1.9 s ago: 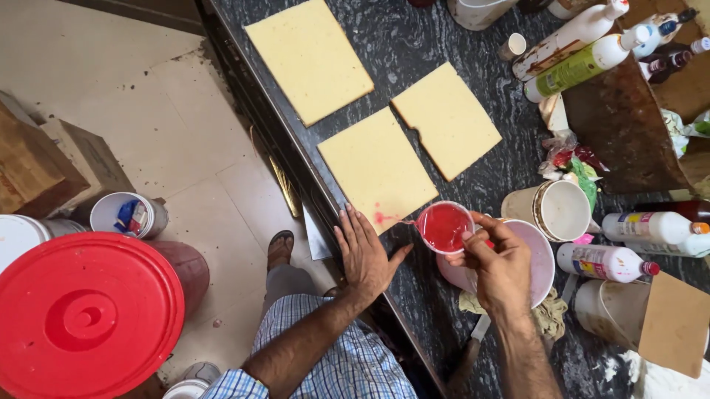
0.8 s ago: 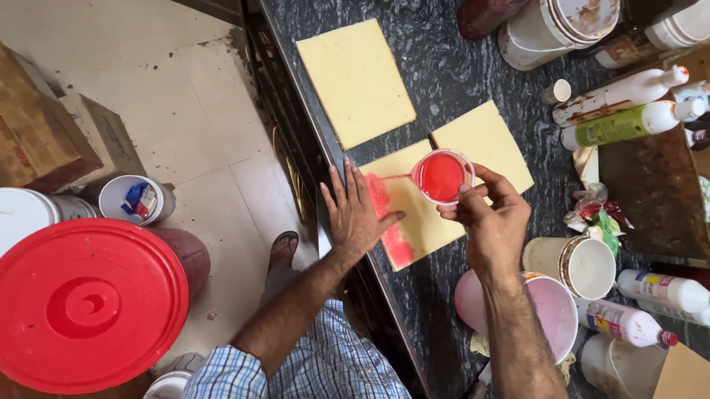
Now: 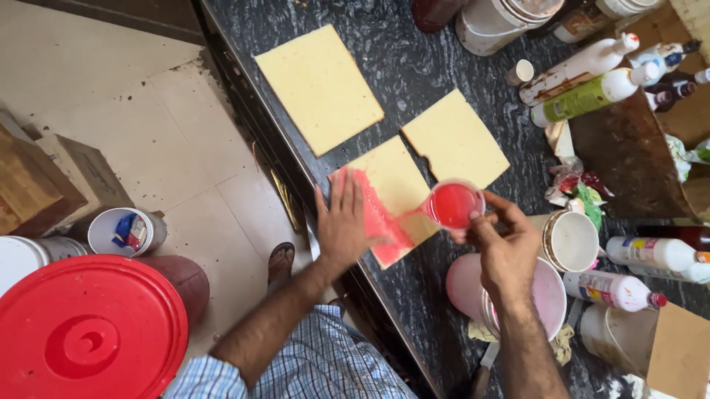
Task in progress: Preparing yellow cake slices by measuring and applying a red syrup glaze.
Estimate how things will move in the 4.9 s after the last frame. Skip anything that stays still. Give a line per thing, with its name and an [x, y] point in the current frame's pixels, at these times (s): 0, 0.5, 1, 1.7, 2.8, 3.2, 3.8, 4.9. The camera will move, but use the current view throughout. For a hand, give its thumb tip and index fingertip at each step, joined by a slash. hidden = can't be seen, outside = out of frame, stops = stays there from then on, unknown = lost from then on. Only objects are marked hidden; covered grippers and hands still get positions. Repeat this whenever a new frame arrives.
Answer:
small clear plastic measuring cup: [454, 205] [476, 188] [477, 184] [485, 141] [508, 208] [480, 241] [469, 219] [492, 206]
left hand: [394, 244]/[356, 181] [394, 234]/[375, 162] [395, 221]/[382, 153] [402, 230]/[397, 159] [428, 251]/[426, 174] [408, 297]/[382, 222] [407, 301]/[389, 230] [399, 257]/[397, 185]
right hand: [476, 215]/[479, 195] [496, 198]/[504, 180] [497, 193]/[502, 179] [504, 149]/[512, 137] [526, 218]/[537, 205] [498, 250]/[506, 239] [485, 229]/[497, 216] [487, 228]/[493, 224]

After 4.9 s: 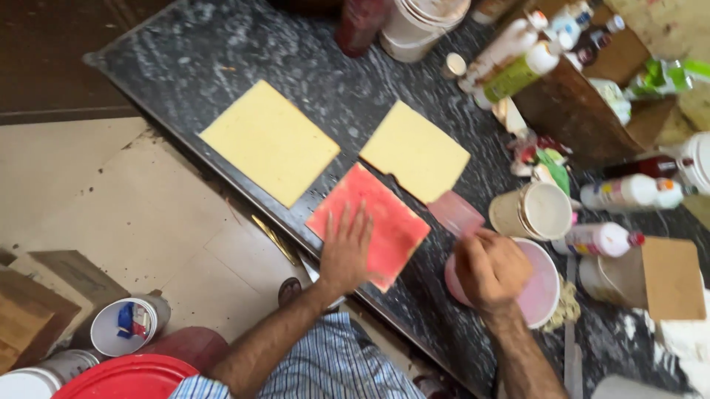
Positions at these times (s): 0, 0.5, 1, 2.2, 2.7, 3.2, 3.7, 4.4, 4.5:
small clear plastic measuring cup: [455, 214] [546, 288] [482, 288] [457, 216] [428, 148] [457, 125] [466, 134] [484, 150] [494, 148]
white plastic syrup bucket with handle: [510, 282] [510, 282] [502, 307] [475, 264] stops
left hand: [390, 277]/[367, 208] [377, 313]/[374, 249] [471, 327]/[469, 277] [375, 182]/[367, 134] [370, 190]/[366, 127] [390, 167]/[391, 105] [386, 190]/[389, 128] [396, 198]/[400, 133] [405, 188]/[408, 123]
right hand: [458, 235]/[461, 233] [562, 298]/[571, 292] [489, 300]/[485, 283] [480, 226]/[480, 216] [446, 155]/[452, 149] [472, 131]/[480, 125] [481, 141]/[489, 136] [499, 159]/[509, 155] [507, 156]/[517, 152]

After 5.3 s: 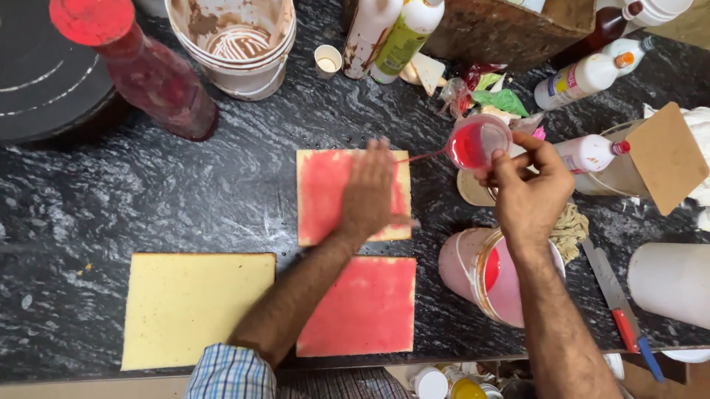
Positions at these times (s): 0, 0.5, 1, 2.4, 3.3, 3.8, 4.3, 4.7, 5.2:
small clear plastic measuring cup: [478, 144] [467, 213] [437, 216] [422, 138] [571, 229] [495, 296] [494, 286] [536, 262] [395, 292]
white plastic syrup bucket with handle: [499, 274] [499, 274] [499, 274] [499, 274] [499, 274] [546, 335] [558, 341] [541, 310] [514, 354]
left hand: [416, 223]/[381, 148] [373, 280]/[330, 214] [387, 265]/[335, 212] [387, 272]/[358, 195] [440, 271]/[388, 235] [493, 348]/[469, 291] [503, 340]/[471, 284] [507, 316]/[459, 269] [294, 315]/[218, 342]
right hand: [501, 154]/[510, 139] [489, 223]/[496, 208] [457, 224]/[462, 210] [432, 148]/[439, 140] [595, 241]/[602, 230] [506, 297]/[502, 281] [511, 287]/[505, 277] [564, 269]/[557, 250] [428, 296]/[416, 267]

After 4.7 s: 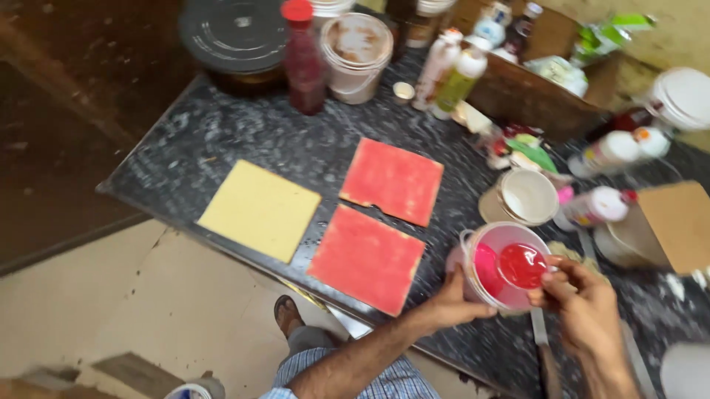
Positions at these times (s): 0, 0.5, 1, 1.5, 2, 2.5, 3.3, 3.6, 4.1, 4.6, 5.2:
small clear plastic measuring cup: [522, 266] [388, 218] [327, 209] [305, 194] [247, 157] [296, 161] [273, 130] [316, 143] [284, 121] [311, 131] [275, 101]
white plastic syrup bucket with handle: [500, 266] [470, 211] stops
left hand: [484, 307]/[456, 266] [311, 239]/[252, 235] [339, 254]/[270, 248] [333, 235]/[263, 236] [291, 205]/[223, 208] [324, 228]/[255, 206] [278, 209]/[225, 168] [330, 247]/[287, 192] [286, 198]/[245, 156] [320, 226]/[278, 172] [286, 180]/[255, 135]
right hand: [546, 275]/[544, 261] [411, 221]/[410, 203] [346, 206]/[344, 190] [321, 189]/[320, 176] [263, 150]/[262, 139] [311, 155]/[310, 141] [289, 124]/[288, 113] [330, 138]/[332, 126] [299, 117]/[300, 106] [325, 125]/[329, 115] [289, 99]/[291, 90]

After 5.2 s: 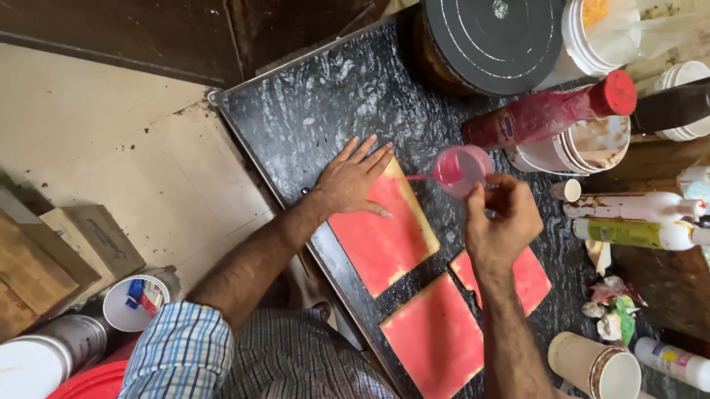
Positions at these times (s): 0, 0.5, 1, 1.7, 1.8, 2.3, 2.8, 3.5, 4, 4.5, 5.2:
small clear plastic measuring cup: [461, 172] [473, 220] [446, 259] outside outside [418, 364] [372, 275] [369, 274] [382, 293] [379, 271] [416, 293]
white plastic syrup bucket with handle: outside outside outside outside outside [503, 334] [450, 227] [414, 202] [377, 112] stops
left hand: [387, 218]/[387, 148] [402, 284]/[411, 204] [388, 320]/[377, 245] outside outside [430, 346]/[463, 290] [361, 249]/[411, 195] [353, 225]/[380, 152] [332, 206]/[325, 153] [317, 274]/[347, 200] [335, 286]/[372, 210]
right hand: [479, 183]/[491, 179] [485, 236]/[494, 239] [461, 289]/[466, 293] outside outside [429, 382]/[435, 368] [385, 294]/[394, 285] [379, 296]/[389, 285] [392, 315]/[403, 304] [391, 291]/[403, 282] [425, 314]/[441, 308]

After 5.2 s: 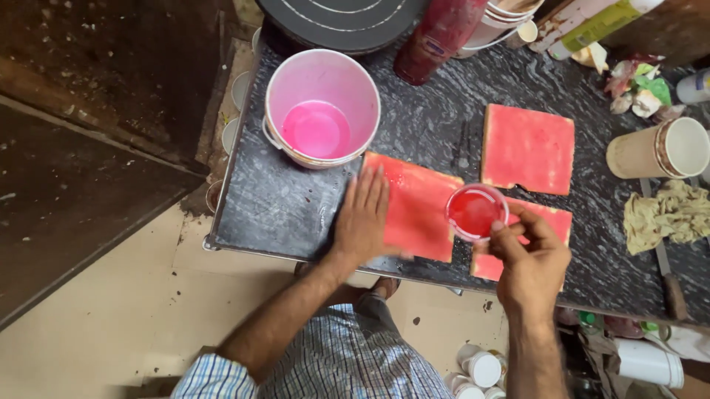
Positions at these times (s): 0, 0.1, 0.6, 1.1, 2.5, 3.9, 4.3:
small clear plastic measuring cup: [476, 213] [473, 222] [504, 209] [519, 206] [527, 217] [618, 259] [640, 255]
left hand: [410, 257]/[382, 178] [412, 281]/[387, 201] [429, 251]/[399, 169] [433, 247]/[405, 168] [397, 247]/[373, 178] [512, 287]/[495, 207] [522, 305]/[515, 230]
right hand: [497, 224]/[504, 206] [495, 232]/[500, 215] [525, 223]/[534, 206] [540, 220]/[549, 205] [548, 233]/[555, 217] [636, 278]/[648, 267] [657, 273]/[671, 264]

